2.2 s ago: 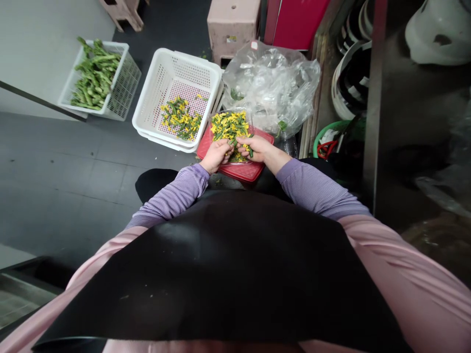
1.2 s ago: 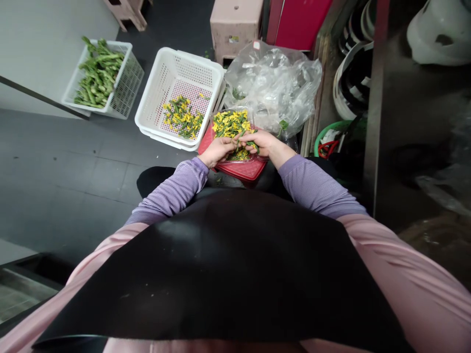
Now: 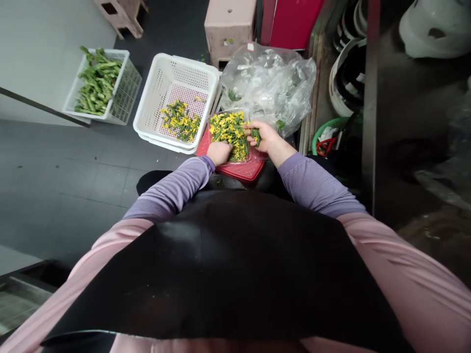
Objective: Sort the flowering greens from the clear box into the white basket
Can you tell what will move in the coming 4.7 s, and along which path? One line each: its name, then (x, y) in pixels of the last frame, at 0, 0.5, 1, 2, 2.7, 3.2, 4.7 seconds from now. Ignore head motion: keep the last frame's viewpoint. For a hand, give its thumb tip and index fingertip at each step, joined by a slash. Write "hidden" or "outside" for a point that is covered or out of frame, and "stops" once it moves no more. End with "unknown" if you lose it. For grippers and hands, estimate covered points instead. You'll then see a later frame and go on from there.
bunch of yellow flowering greens: (253, 133) (248, 138) (243, 142) stops
left hand: (228, 152)/(229, 151) (232, 158)/(232, 156) (239, 147)/(231, 150) (234, 148)/(233, 148) (229, 126)/(236, 129) (234, 141)/(233, 141) (231, 125)/(226, 128)
right hand: (243, 125)/(245, 127) (238, 137)/(241, 136) (233, 139)/(237, 139) (237, 142)/(239, 139) (231, 142)/(232, 140) (233, 146)/(235, 142) (230, 139)/(234, 137)

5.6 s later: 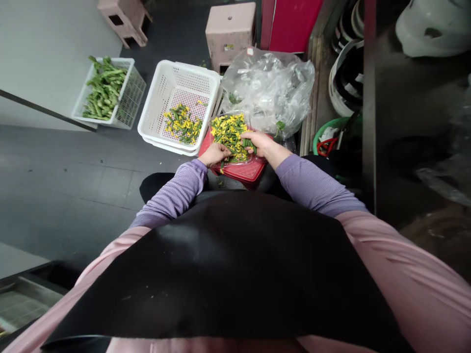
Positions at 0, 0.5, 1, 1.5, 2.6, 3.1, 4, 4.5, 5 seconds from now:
bunch of yellow flowering greens: (242, 143) (240, 144) (244, 144) (253, 134) (253, 134) (246, 141) (245, 135) (252, 131) (250, 135)
left hand: (233, 155)/(231, 157) (227, 139)/(232, 141) (233, 147)/(232, 149) (228, 153)/(232, 152) (234, 156)/(236, 156) (239, 143)/(235, 146) (234, 141)/(234, 142) (225, 153)/(230, 155) (233, 150)/(231, 149)

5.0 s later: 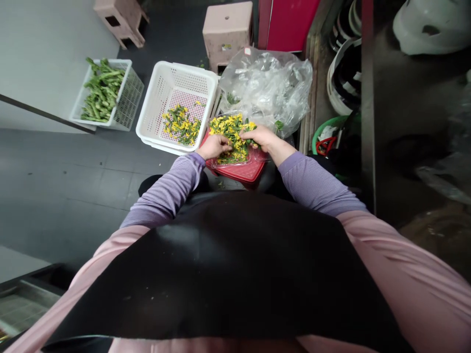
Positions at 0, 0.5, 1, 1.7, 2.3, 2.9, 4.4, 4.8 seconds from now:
bunch of yellow flowering greens: (249, 135) (244, 143) (244, 142) (243, 142) (244, 143) (247, 138) (242, 138) (239, 141)
left hand: (232, 150)/(230, 150) (233, 140)/(232, 141) (230, 136)/(226, 140) (232, 141)/(230, 144) (237, 150)/(240, 143) (235, 145)/(236, 148) (234, 139)/(231, 139) (231, 147)/(228, 147)

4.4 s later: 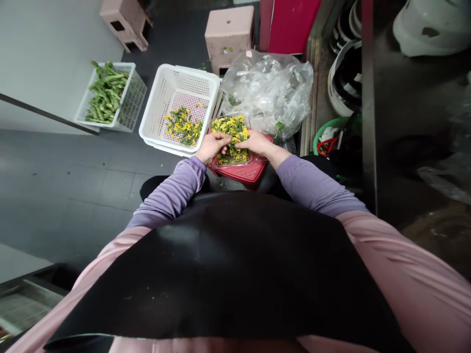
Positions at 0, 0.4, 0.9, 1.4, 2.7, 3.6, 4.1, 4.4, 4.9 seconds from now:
bunch of yellow flowering greens: (243, 138) (240, 142) (242, 143) (246, 138) (254, 130) (240, 142) (246, 143) stops
left hand: (235, 140)/(231, 140) (231, 148)/(229, 148) (235, 143)/(229, 141) (239, 136)/(232, 142) (233, 153)/(233, 156) (228, 152)/(230, 152) (232, 143)/(234, 139) (236, 138)/(236, 138) (238, 144)/(234, 144)
right hand: (235, 147)/(233, 140) (236, 151)/(236, 146) (232, 151)/(233, 147) (232, 137)/(235, 135) (242, 127)/(244, 125) (235, 154)/(236, 148) (235, 148)/(234, 141) (233, 148)/(234, 143) (233, 138)/(233, 139)

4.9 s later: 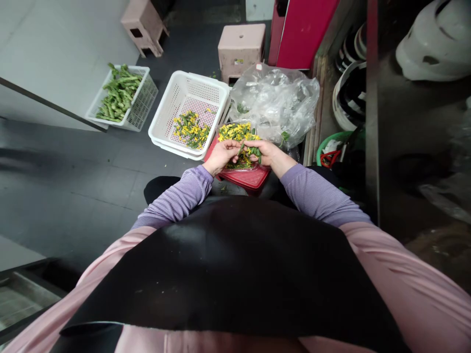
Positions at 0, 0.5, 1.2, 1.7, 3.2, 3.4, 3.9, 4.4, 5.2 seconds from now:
bunch of yellow flowering greens: (252, 148) (253, 147) (258, 139) (252, 149) (251, 149) (250, 149) (252, 150) (247, 145) (255, 146)
left hand: (245, 149)/(241, 149) (241, 147)/(238, 153) (239, 161)/(240, 160) (236, 146)/(232, 145) (241, 143)/(236, 146) (245, 144)/(240, 145) (246, 149)/(242, 152) (243, 151)/(238, 151) (237, 153)/(238, 152)
right hand: (241, 144)/(241, 144) (241, 142)/(242, 142) (248, 133)/(251, 135) (241, 146)/(241, 144) (239, 148)/(241, 143) (238, 149)/(240, 145) (240, 146)/(241, 145) (240, 150)/(240, 144) (247, 149)/(248, 144)

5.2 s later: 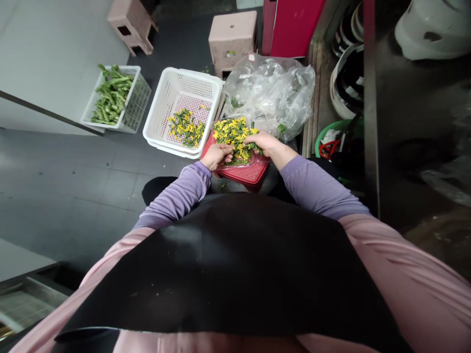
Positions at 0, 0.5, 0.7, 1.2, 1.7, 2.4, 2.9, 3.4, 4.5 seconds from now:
bunch of yellow flowering greens: (252, 141) (244, 145) (242, 143) (247, 148) (248, 145) (243, 139) (192, 130) stops
left hand: (234, 149)/(234, 149) (233, 147)/(236, 141) (235, 146)/(237, 142) (235, 150)/(234, 136) (234, 148)/(236, 152) (236, 164)/(238, 168) (230, 162)/(234, 166) (224, 154)/(229, 155) (237, 142)/(234, 141)
right hand: (243, 145)/(244, 140) (237, 150)/(236, 147) (234, 153)/(234, 146) (236, 148)/(237, 147) (236, 143)/(237, 139) (225, 137)/(226, 136) (175, 113)/(178, 110) (239, 128)/(239, 127) (235, 149)/(236, 148)

